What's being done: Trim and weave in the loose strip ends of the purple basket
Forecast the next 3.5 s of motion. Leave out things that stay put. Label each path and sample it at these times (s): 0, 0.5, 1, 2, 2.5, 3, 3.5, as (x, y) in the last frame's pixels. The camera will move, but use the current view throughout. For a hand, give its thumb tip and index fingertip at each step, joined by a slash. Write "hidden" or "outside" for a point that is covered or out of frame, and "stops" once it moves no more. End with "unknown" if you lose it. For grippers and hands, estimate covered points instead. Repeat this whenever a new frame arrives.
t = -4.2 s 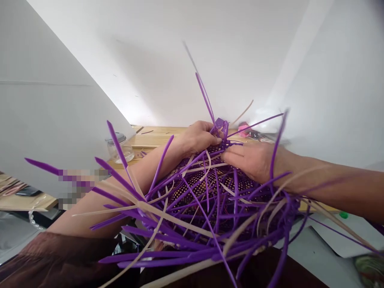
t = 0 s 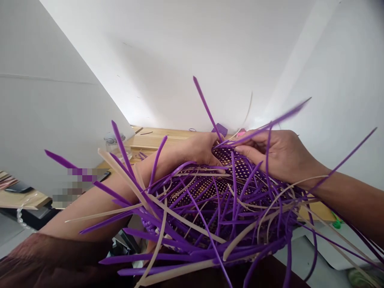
purple woven basket: (221, 204) (221, 206) (220, 206) (221, 210) (221, 209) (223, 209) (227, 210)
left hand: (225, 169)/(231, 154) (212, 152)/(222, 150) (215, 152)/(222, 148) (217, 144)/(222, 141) (211, 149)/(223, 145) (213, 149)/(222, 146) (211, 151)/(216, 151)
right hand: (238, 147)/(231, 146) (228, 145)/(227, 149) (227, 145)/(229, 150) (226, 143)/(221, 148) (226, 143)/(224, 149) (228, 143)/(226, 148) (216, 163)/(218, 164)

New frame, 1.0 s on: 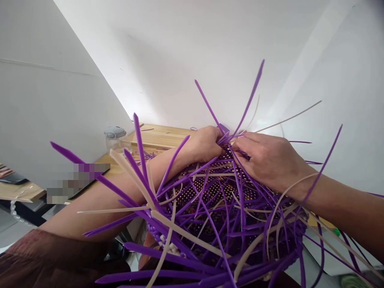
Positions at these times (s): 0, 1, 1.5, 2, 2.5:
purple woven basket: (224, 210) (225, 214) (225, 213) (227, 213) (231, 214)
left hand: (222, 154)/(228, 151) (223, 146)/(229, 143) (218, 151)/(229, 147) (219, 151)/(228, 148) (217, 153)/(222, 153)
right hand: (235, 148)/(236, 153) (234, 145)/(227, 150) (234, 146)/(230, 151) (235, 146)/(233, 151) (222, 165)/(224, 166)

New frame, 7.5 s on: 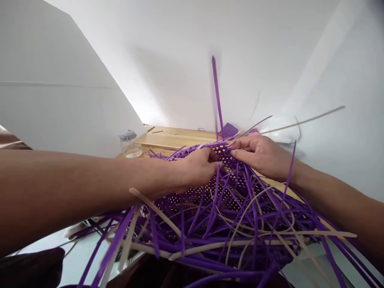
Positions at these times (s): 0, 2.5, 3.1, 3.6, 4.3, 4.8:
purple woven basket: (227, 212) (210, 214) (213, 212) (214, 209) (214, 210) (212, 213)
left hand: (224, 162)/(222, 166) (223, 153)/(221, 153) (217, 155)/(222, 153) (211, 168)/(220, 158) (215, 151)/(218, 153) (215, 153)/(215, 152)
right hand: (230, 156)/(227, 157) (226, 180)/(216, 187) (221, 174)/(219, 180) (221, 153)/(224, 152) (223, 158)/(221, 163) (208, 165)/(201, 169)

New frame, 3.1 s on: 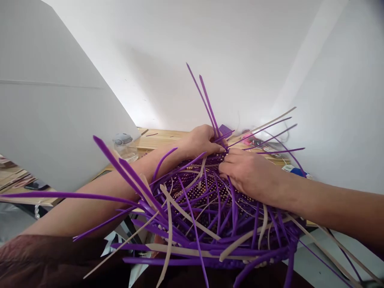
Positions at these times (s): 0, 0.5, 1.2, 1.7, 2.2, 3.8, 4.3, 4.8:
left hand: (221, 152)/(225, 151) (217, 165)/(224, 155) (219, 148)/(221, 150) (219, 150)/(218, 150) (216, 155)/(220, 150) (208, 151)/(211, 151) (210, 149)/(216, 148) unknown
right hand: (226, 171)/(224, 177) (228, 149)/(229, 148) (229, 154)/(226, 159) (213, 162)/(206, 167) (224, 157)/(221, 159) (217, 151)/(215, 155) (219, 146)/(218, 149) (218, 146)/(219, 149)

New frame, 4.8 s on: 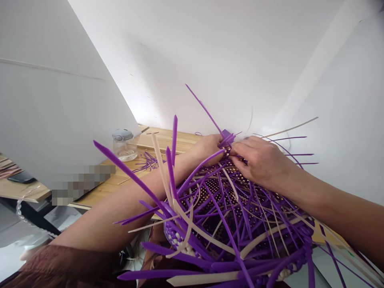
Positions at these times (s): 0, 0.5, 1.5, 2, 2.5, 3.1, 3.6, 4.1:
purple woven basket: (237, 216) (238, 216) (237, 217) (233, 211) (234, 213) (234, 211) (228, 211) (228, 210)
right hand: (234, 154)/(234, 157) (234, 152)/(234, 157) (229, 152)/(226, 158) (228, 154)/(224, 160) (231, 150)/(227, 155) (235, 153)/(232, 159) (228, 169)/(224, 171) (225, 170)/(223, 171)

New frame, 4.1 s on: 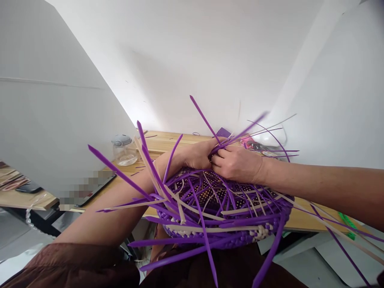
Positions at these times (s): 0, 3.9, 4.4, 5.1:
purple woven basket: (222, 202) (228, 208) (229, 211) (227, 203)
left hand: (211, 164)/(226, 152) (231, 146)/(220, 150) (234, 143)/(225, 148) (208, 153)/(215, 153)

